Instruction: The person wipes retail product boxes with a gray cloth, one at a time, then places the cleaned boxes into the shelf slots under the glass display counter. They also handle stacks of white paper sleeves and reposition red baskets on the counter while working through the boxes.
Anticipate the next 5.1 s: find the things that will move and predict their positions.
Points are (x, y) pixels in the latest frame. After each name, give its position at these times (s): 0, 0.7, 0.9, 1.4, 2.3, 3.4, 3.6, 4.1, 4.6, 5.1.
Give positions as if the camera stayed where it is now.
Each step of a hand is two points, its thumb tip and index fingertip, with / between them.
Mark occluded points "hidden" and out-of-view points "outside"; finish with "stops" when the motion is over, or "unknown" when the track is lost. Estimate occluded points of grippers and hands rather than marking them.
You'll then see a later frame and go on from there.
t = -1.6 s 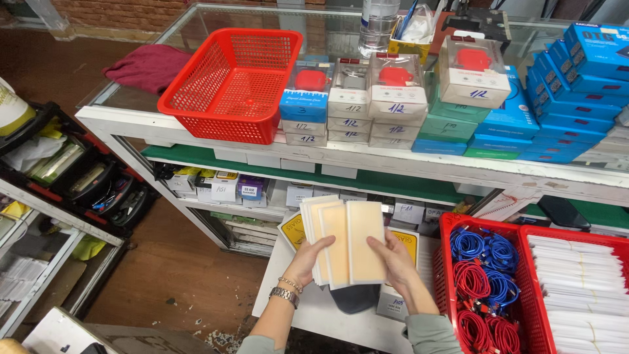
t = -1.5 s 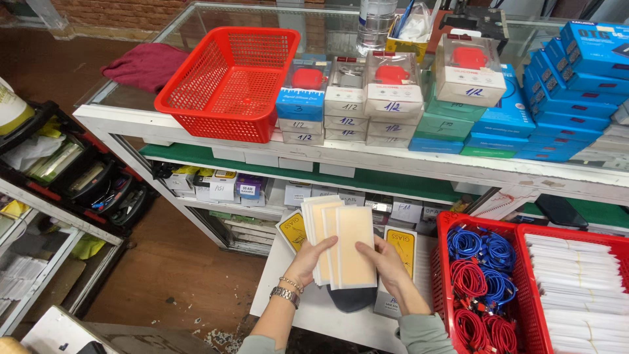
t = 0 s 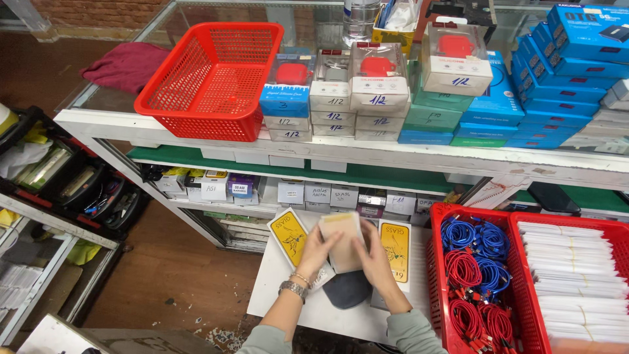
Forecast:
stack of white and cream paper sleeves: (343, 241) (305, 266) (332, 265) (337, 237) (351, 239) (319, 264) (315, 253) (318, 262) hidden hidden
gray cloth: (347, 289) (353, 242) (334, 239) (349, 215) (352, 245) stops
yellow and white screen protector box: (294, 244) (294, 244) (294, 244) (294, 244) (294, 244) (294, 244) (294, 244) (300, 243) (271, 242) (268, 212)
left hand: (341, 229)/(337, 216) (313, 242)/(311, 238) (335, 247)/(333, 239) (342, 243)/(339, 230) (349, 246)/(345, 218) (311, 227)/(297, 217) (312, 230)/(307, 220) (322, 244)/(329, 239) (251, 228)/(259, 227) (251, 201)/(257, 202)
right hand: (354, 241)/(359, 221) (356, 232)/(362, 215) (338, 224)/(350, 208) (350, 218)/(359, 209) (352, 244)/(362, 225) (318, 265)/(336, 233) (321, 242)/(346, 231) (349, 227)/(342, 241) (295, 248)/(301, 241) (294, 220)/(292, 224)

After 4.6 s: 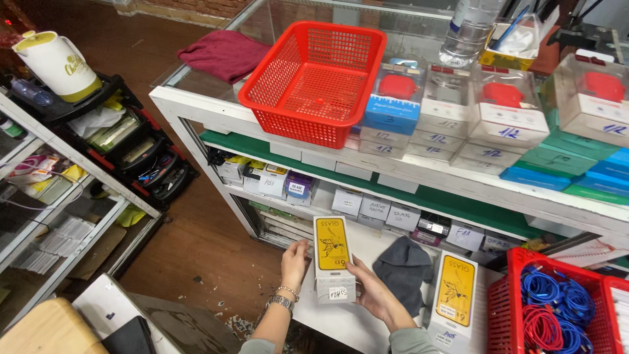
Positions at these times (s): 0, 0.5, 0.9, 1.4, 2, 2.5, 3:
yellow and white screen protector box: (333, 256) (326, 221) (323, 221) (323, 205) (324, 214) (327, 205) (326, 205)
left hand: (306, 233)/(312, 233) (306, 204)/(309, 206) (301, 191)/(308, 194) (300, 198)/(307, 204) (297, 188)/(302, 190) (300, 185)/(303, 188) (307, 198)/(313, 202)
right hand: (348, 263)/(350, 256) (345, 232)/(340, 234) (340, 233)/(345, 230) (338, 199)/(339, 202) (333, 232)/(343, 236) (327, 205)/(333, 197) (323, 225)/(318, 219)

